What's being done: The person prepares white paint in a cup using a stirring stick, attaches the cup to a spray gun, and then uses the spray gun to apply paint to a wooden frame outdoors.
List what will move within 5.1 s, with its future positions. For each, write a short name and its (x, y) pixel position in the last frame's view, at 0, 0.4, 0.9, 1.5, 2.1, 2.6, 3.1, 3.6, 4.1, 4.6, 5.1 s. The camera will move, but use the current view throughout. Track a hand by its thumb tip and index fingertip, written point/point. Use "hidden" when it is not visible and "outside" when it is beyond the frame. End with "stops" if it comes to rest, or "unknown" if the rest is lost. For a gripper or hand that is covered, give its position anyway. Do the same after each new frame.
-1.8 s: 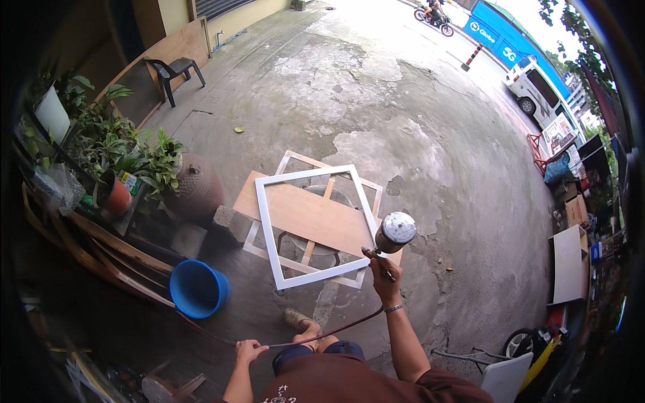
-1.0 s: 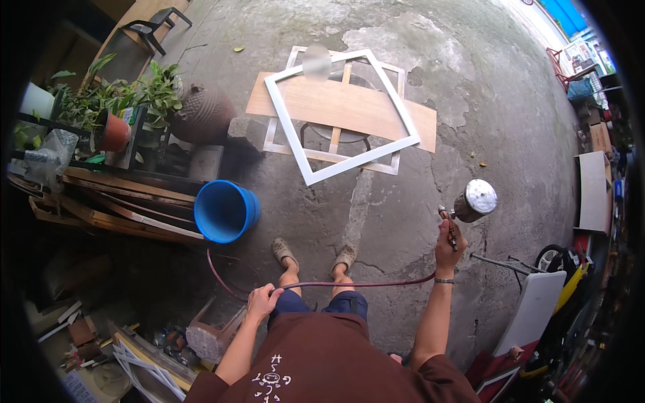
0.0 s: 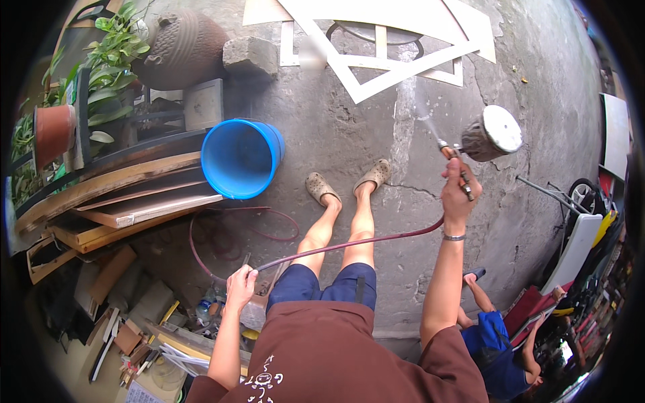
metal spray gun with paint cup: (478, 144) (421, 147) (482, 103) (526, 79) (516, 90) (540, 82) (503, 97) (461, 115) (414, 134) (484, 100) (532, 78)
dark red air hose: (338, 247) (333, 256) (389, 231) (458, 191) (459, 202) (464, 181) (429, 211) (379, 243) (358, 263) (409, 230) (461, 187)
left hand: (256, 271)/(251, 276) (257, 275)/(247, 284) (300, 270)/(287, 284) (364, 249)/(350, 265) (353, 245)/(340, 262) (372, 250)/(350, 266) (335, 266)/(315, 279) (300, 279)/(279, 290) (289, 279)/(269, 290) (321, 267)/(298, 278) (361, 247)/(336, 260)
right hand: (453, 160)/(450, 153) (401, 171)/(407, 169) (465, 118)/(462, 115) (513, 84)/(509, 83) (505, 102)/(498, 101) (526, 83)/(522, 81) (489, 106)/(484, 104) (442, 134)/(441, 134) (399, 159)/(401, 155) (467, 115)/(466, 114) (520, 84)/(516, 81)

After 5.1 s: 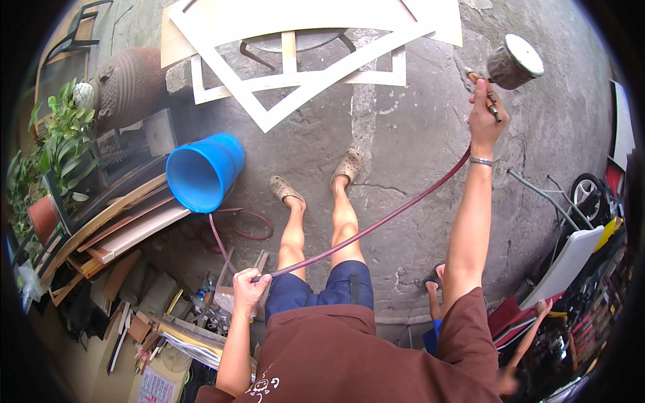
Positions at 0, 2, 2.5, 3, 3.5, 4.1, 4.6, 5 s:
metal spray gun with paint cup: (504, 71) (378, 116) (308, 152) (397, 127) (314, 151) (471, 68) (506, 77) (418, 110)
dark red air hose: (358, 236) (290, 276) (267, 289) (272, 272) (263, 291) (326, 251) (350, 240) (310, 275)
left hand: (272, 275)/(254, 284) (232, 281)/(226, 291) (223, 282)/(219, 292) (221, 281)/(216, 291) (220, 281)/(215, 291) (249, 275)/(244, 284) (263, 270)/(256, 280) (241, 277)/(236, 288)
right hand: (480, 81)/(477, 74) (352, 143)/(356, 135) (292, 183)/(299, 177) (360, 145)/(365, 135) (293, 184)/(299, 179) (444, 81)/(442, 76) (481, 84)/(474, 80) (390, 132)/(388, 125)

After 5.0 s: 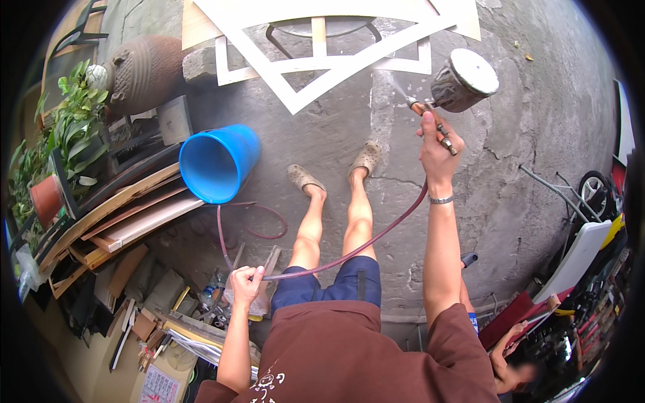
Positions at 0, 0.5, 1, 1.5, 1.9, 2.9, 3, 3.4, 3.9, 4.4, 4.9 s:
metal spray gun with paint cup: (451, 93) (362, 138) (406, 127) (340, 160) (420, 114) (529, 70) (510, 73) (434, 103) (477, 87) (554, 74) (511, 63)
dark red air hose: (343, 259) (293, 282) (297, 275) (288, 286) (316, 270) (397, 221) (388, 230) (344, 262) (374, 243) (425, 182) (419, 201)
left hand: (262, 266)/(255, 279) (241, 273)/(236, 284) (240, 273)/(235, 283) (238, 271)/(233, 283) (250, 270)/(244, 281) (292, 253)/(283, 266) (286, 255)/(278, 267) (265, 263)/(257, 276) (281, 260)/(273, 273) (310, 255)/(292, 266) (316, 265)/(291, 266)
right hand: (427, 112)/(422, 106) (338, 170)/(343, 166) (373, 148)/(374, 142) (321, 187)/(327, 181) (392, 137)/(392, 132) (506, 77)/(500, 72) (488, 85)/(481, 81) (408, 132)/(407, 127) (449, 108)/(448, 104) (534, 73)/(527, 71) (492, 81)/(485, 79)

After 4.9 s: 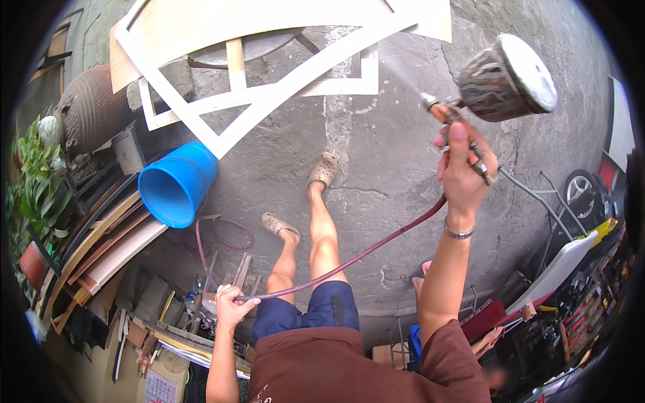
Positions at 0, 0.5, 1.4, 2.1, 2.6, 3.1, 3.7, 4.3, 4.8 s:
metal spray gun with paint cup: (489, 91) (532, 70) (294, 168) (300, 175) (433, 142) (272, 201) (392, 130) (531, 70) (464, 75)
dark red air hose: (343, 267) (339, 254) (253, 299) (259, 303) (278, 289) (251, 307) (283, 294) (326, 267) (303, 284)
left hand: (262, 303)/(239, 303) (261, 302)/(241, 306) (225, 305)/(208, 307) (230, 305)/(212, 304) (235, 302)/(218, 304) (225, 306)/(207, 305) (238, 302)/(218, 304) (253, 296)/(235, 301) (238, 300)/(220, 304)
right hand: (453, 122)/(445, 113) (496, 74)/(487, 67) (265, 205)/(276, 202) (277, 213)/(287, 207) (381, 159)/(383, 146) (254, 235)/(261, 227) (354, 162)/(358, 157) (500, 77)/(493, 68) (427, 102)/(424, 95)

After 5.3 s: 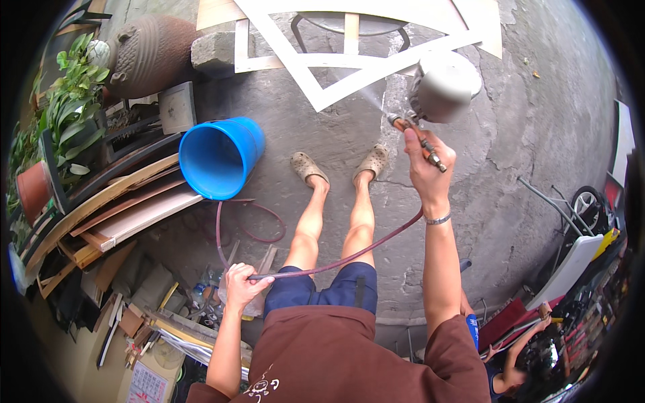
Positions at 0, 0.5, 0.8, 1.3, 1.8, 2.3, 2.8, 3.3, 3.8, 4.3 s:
metal spray gun with paint cup: (434, 103) (360, 154) (452, 108) (542, 84) (578, 62) hidden outside outside outside outside
dark red air hose: (338, 263) (325, 276) (358, 265) (430, 226) (449, 194) (345, 95) (239, 109) (234, 133) (297, 68) (358, 16)
left hand: (272, 279)/(250, 283) (275, 283)/(251, 283) (292, 282)/(269, 284) (326, 273)/(304, 279) (320, 263)/(301, 265) (255, 243)/(242, 264) (173, 256)/(193, 280) (175, 274)/(197, 296) (206, 256)/(231, 280) (221, 230)/(245, 256)
right hand: (405, 131)/(408, 132) (351, 191)/(359, 186) (431, 138)/(430, 135) (524, 91)/(519, 87) (559, 60)/(548, 56) outside outside outside outside outside

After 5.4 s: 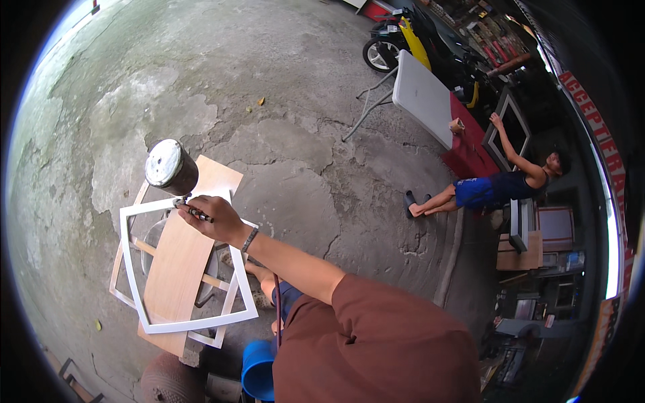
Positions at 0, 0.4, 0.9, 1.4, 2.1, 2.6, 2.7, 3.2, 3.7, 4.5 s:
metal spray gun with paint cup: (178, 178) (292, 167) (394, 153) (416, 138) (281, 174) (144, 216) (126, 216) (96, 219) (103, 224) (114, 208)
dark red air hose: (278, 302) (328, 302) (383, 272) (405, 254) (334, 302) (285, 313) (277, 315) (260, 316) (263, 325) (261, 318)
left hand: (271, 328)/(264, 343) (312, 296)/(295, 308) (370, 267)/(354, 277) (386, 261)/(372, 271) (323, 299)/(309, 313) (279, 321)/(272, 336) (275, 326)/(269, 341) (265, 338)/(261, 353) (264, 350)/(262, 364) (279, 369)/(284, 382)
right hand: (182, 214)/(188, 211) (287, 211)/(291, 206) (392, 188)/(388, 185) (417, 169)/(411, 168) (285, 226)/(287, 219) (166, 261)/(172, 252) (147, 259)/(155, 251) (116, 255)/(123, 249) (123, 263)/(129, 254) (133, 242)/(134, 236)

